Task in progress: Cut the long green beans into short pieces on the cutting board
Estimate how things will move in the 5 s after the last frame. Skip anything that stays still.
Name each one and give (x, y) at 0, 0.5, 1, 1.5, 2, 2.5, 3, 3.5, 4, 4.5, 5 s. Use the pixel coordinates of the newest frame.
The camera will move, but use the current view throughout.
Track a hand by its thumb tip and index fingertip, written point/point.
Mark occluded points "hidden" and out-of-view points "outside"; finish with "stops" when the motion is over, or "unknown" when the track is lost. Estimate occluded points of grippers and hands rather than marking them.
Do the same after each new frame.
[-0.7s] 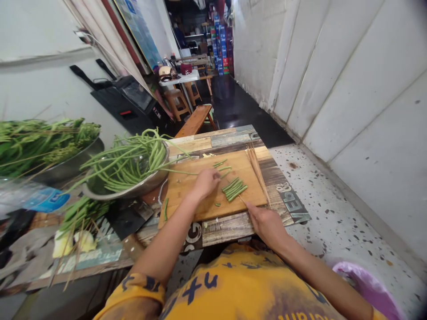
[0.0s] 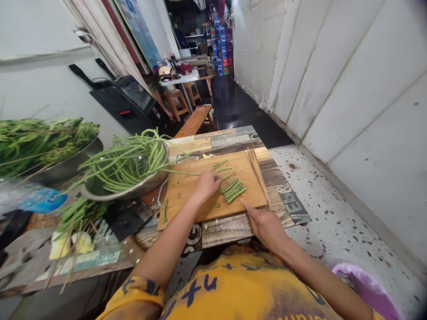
bamboo skewer of short green bean pieces: (234, 191) (233, 191) (233, 191) (230, 186) (229, 184) (229, 184) (229, 184) (230, 184) (227, 182) (223, 187) (223, 186)
left hand: (219, 180)/(222, 182) (220, 180)/(223, 182) (220, 180)/(223, 183) (220, 180)/(224, 183) (213, 179)/(216, 180) (218, 182)/(220, 184) (221, 186)/(220, 186) (223, 190)/(222, 189) (219, 175)/(222, 178) stops
right hand: (251, 214)/(245, 204) (251, 214)/(245, 205) (251, 213)/(245, 204) (248, 208)/(242, 200) (246, 205)/(241, 197) (247, 205)/(241, 197) (246, 205)/(241, 197) (245, 205)/(241, 197) (247, 208)/(240, 198) (245, 213)/(236, 203) (244, 213)/(237, 203)

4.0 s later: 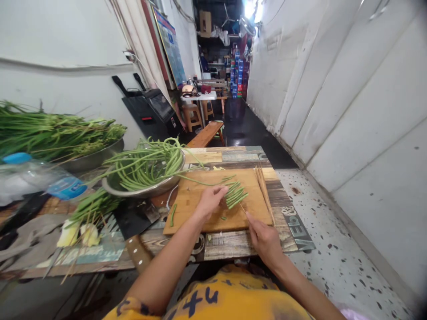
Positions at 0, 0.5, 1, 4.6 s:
bamboo skewer of short green bean pieces: (235, 196) (232, 200) (231, 199) (86, 204)
left hand: (229, 188)/(230, 191) (231, 191)/(232, 193) (230, 189)/(233, 192) (76, 210)/(64, 221)
right hand: (252, 225)/(245, 214) (250, 230)/(241, 218) (249, 229)/(242, 218) (216, 241)/(206, 239)

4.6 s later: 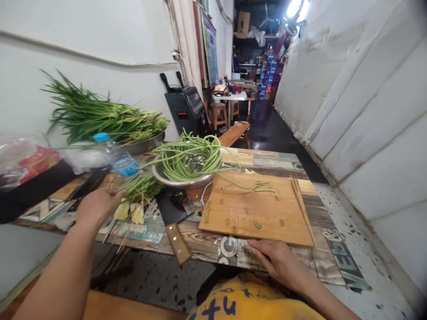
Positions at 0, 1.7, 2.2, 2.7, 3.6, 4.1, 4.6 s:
bunch of long green beans: hidden hidden (193, 148) (184, 152) (190, 95) outside outside
left hand: (132, 189)/(122, 196) (130, 224)/(135, 216) (182, 177)/(182, 179) (176, 171)/(175, 174) unknown

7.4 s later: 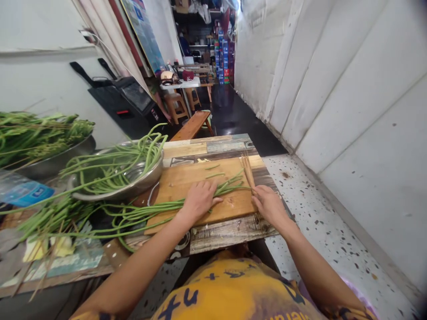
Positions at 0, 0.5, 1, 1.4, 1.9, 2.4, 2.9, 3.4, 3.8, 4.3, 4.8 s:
bunch of long green beans: (170, 208) (173, 207) (178, 208) stops
left hand: (221, 199)/(217, 184) (224, 196)/(224, 190) (235, 197)/(235, 194) (229, 198)/(234, 193) (228, 198)/(229, 196) (229, 198)/(229, 197) (230, 199)/(230, 199) (231, 202)/(230, 204) (233, 200)/(232, 203) (232, 199)/(234, 196) (235, 199)/(232, 203)
right hand: (256, 196)/(251, 190) (252, 184)/(248, 184) (245, 178)/(241, 179) (247, 186)/(239, 182) (233, 189)/(231, 192) (237, 183)/(239, 185) (239, 182)/(238, 184) (252, 191)/(248, 193) (248, 190)/(246, 192) (243, 185)/(242, 188) (252, 186)/(247, 185)

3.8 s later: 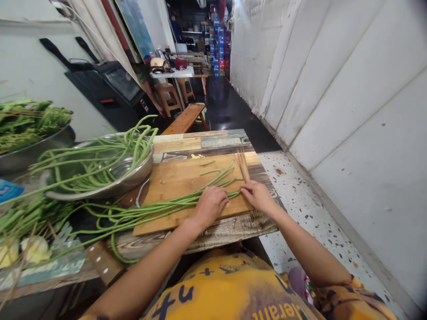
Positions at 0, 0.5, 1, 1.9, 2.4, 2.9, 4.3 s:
bunch of long green beans: (172, 206) (171, 206) (172, 207) (171, 208) (167, 209) (166, 211) (165, 213)
left hand: (228, 198)/(227, 201) (227, 198)/(230, 194) (230, 197)/(228, 201) (229, 197)/(229, 197) (224, 199)/(223, 195) (213, 192)/(212, 198) (209, 196)/(211, 200)
right hand: (244, 188)/(241, 190) (239, 183)/(237, 186) (247, 183)/(243, 183) (240, 193)/(239, 185) (229, 207)/(226, 192) (226, 210)/(226, 192) (226, 215)/(226, 198)

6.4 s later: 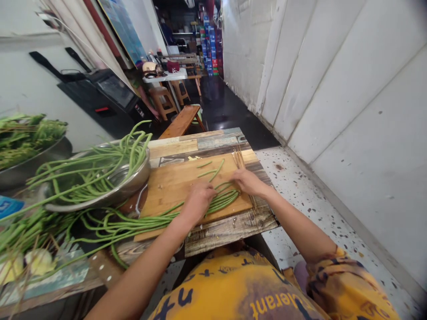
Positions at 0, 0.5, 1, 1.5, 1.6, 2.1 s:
left hand: (218, 193)/(219, 195) (226, 203)/(228, 192) stops
right hand: (236, 180)/(228, 183) (240, 192)/(230, 183) (227, 172)/(220, 170) (226, 181)/(222, 182) (231, 178)/(226, 179) (241, 183)/(231, 182)

